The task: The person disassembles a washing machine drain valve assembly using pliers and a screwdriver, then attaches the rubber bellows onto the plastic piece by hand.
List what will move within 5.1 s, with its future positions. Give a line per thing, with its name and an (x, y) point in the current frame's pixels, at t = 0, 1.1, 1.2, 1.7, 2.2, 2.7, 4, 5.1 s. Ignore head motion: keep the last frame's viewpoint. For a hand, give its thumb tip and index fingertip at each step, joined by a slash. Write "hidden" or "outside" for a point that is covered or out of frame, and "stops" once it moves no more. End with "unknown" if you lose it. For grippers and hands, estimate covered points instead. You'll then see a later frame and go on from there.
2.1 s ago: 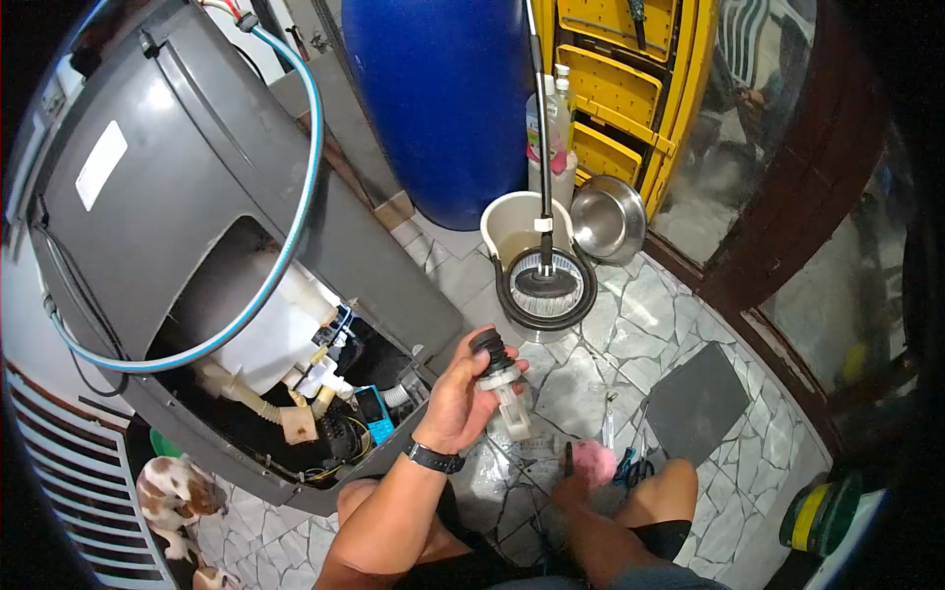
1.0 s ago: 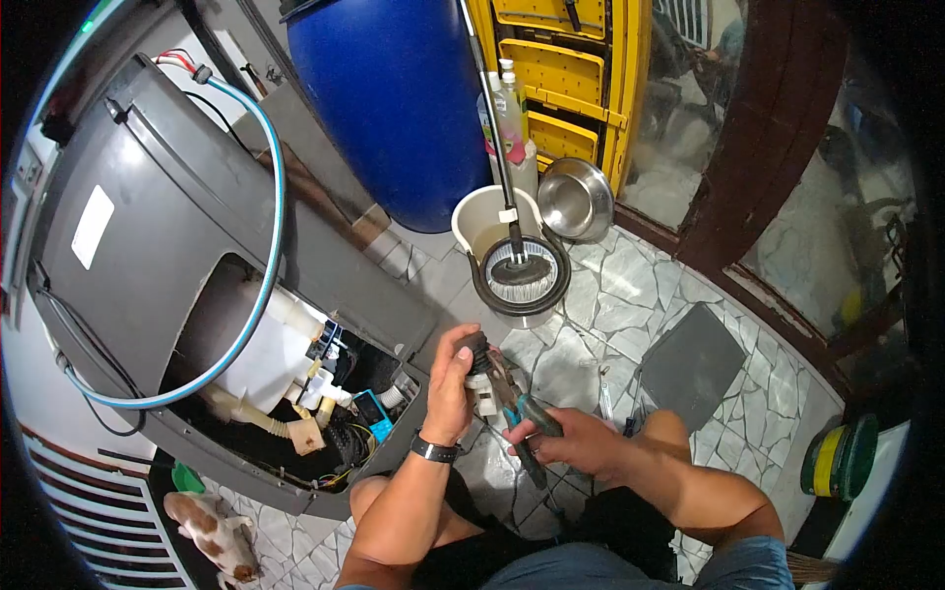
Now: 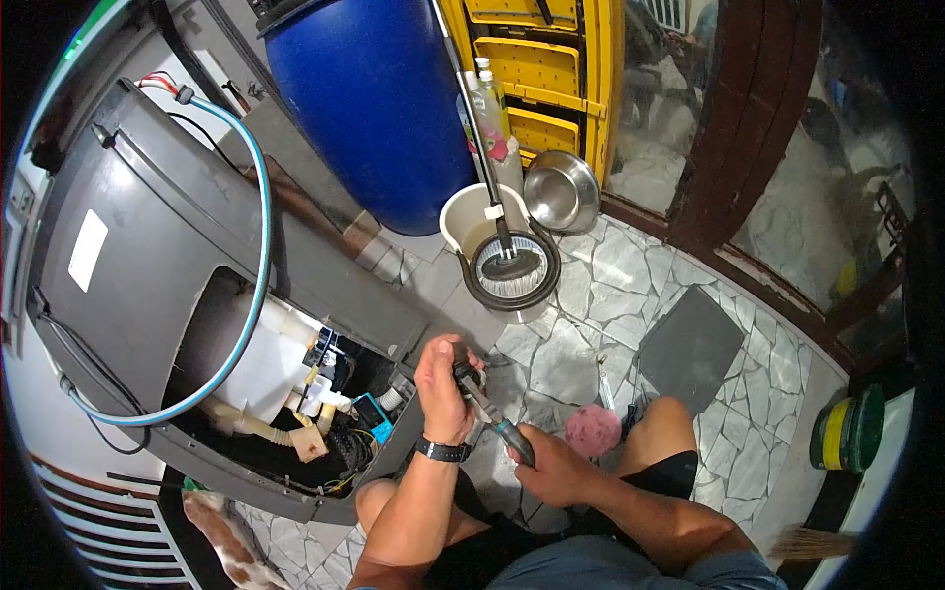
white plastic drain valve with black rubber bellows: (467, 375) (519, 382) (522, 385) (523, 384) (525, 380) (524, 373) (507, 361) (471, 357)
pliers with teal and gray handles: (493, 416) (564, 406) (567, 403) (567, 411) (555, 416) (550, 423) (532, 409) (590, 421)
left hand: (444, 342)/(459, 338) (528, 396)/(511, 349) (535, 401)/(517, 353) (529, 398)/(518, 354) (530, 399)/(518, 356) (525, 386)/(515, 351) (532, 364)/(495, 351) (499, 345)/(458, 332)
right hand: (517, 464)/(516, 448) (594, 445)/(587, 426) (599, 438)/(592, 416) (589, 449)/(561, 435) (562, 458)/(559, 448) (549, 452)/(550, 438) (534, 433)/(534, 419) (590, 416)/(586, 417)

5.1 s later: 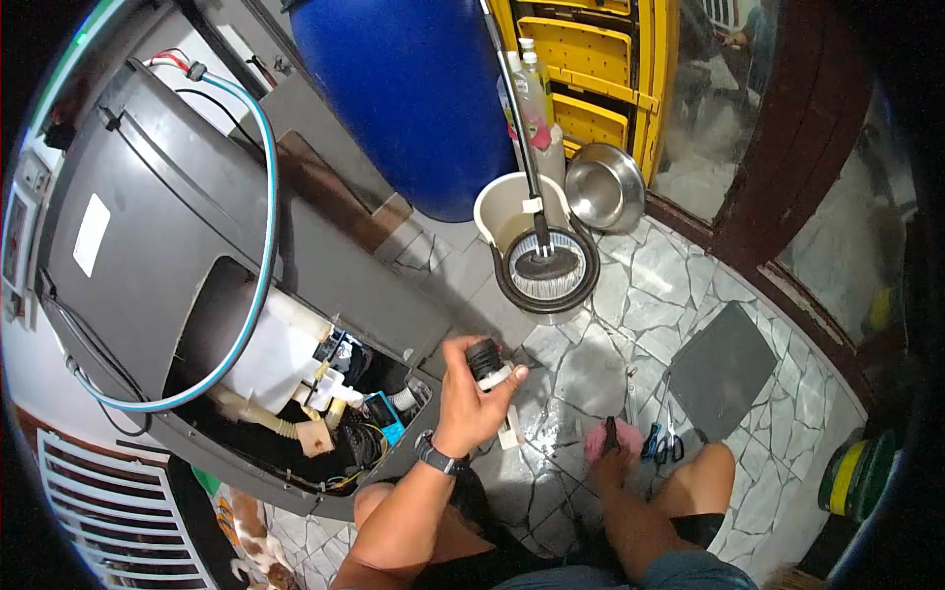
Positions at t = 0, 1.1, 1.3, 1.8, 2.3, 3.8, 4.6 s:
white plastic drain valve with black rubber bellows: (492, 376) (470, 367) (471, 371) (479, 378) (481, 383) (475, 368) (482, 368)
pliers with teal and gray handles: (611, 440) (611, 471) (611, 481) stops
screwdriver with blue and black handle: (651, 440) (573, 461) (552, 444) (539, 467) (535, 453) (500, 465) (493, 471)
left hand: (524, 366)/(481, 346) (498, 365)/(450, 328) (502, 371)/(451, 332) (502, 379)/(460, 337) (504, 378)/(473, 338) (506, 358)/(462, 338) (511, 357)/(471, 339)
right hand: (612, 434)/(607, 434) (556, 446)/(548, 421) (541, 440)/(528, 408) (520, 439)/(509, 417) (513, 425)/(505, 405) (488, 410)/(485, 397) (495, 407)/(492, 397)

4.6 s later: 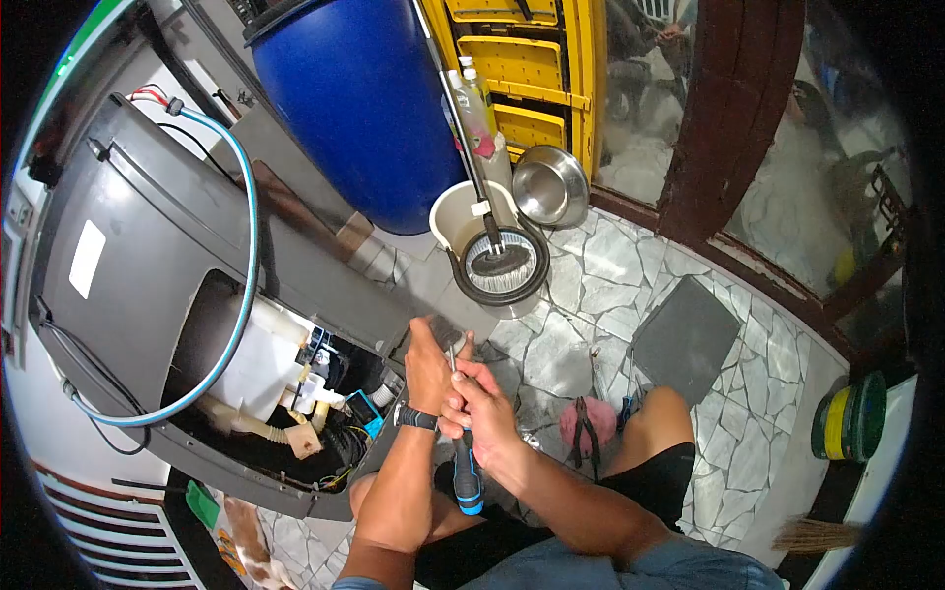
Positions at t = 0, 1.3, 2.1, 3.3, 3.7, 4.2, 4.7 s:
white plastic drain valve with black rubber bellows: (444, 347) (472, 358) (482, 353) (478, 363) (482, 364) (479, 364) (486, 367)
screwdriver with blue and black handle: (462, 429) (533, 375) (540, 375) (506, 374) (510, 376) (511, 380) (526, 369)
left hand: (468, 334)/(432, 322) (489, 360)/(461, 337) (490, 356)/(475, 325) (496, 369)/(480, 338) (496, 371)/(472, 339) (494, 364)/(475, 348) (500, 385)/(463, 316)
right hand: (457, 374)/(455, 368) (516, 371)/(503, 355) (522, 375)/(507, 353) (476, 380)/(486, 352) (485, 377)/(493, 358) (486, 371)/(492, 359) (492, 344)/(484, 335)

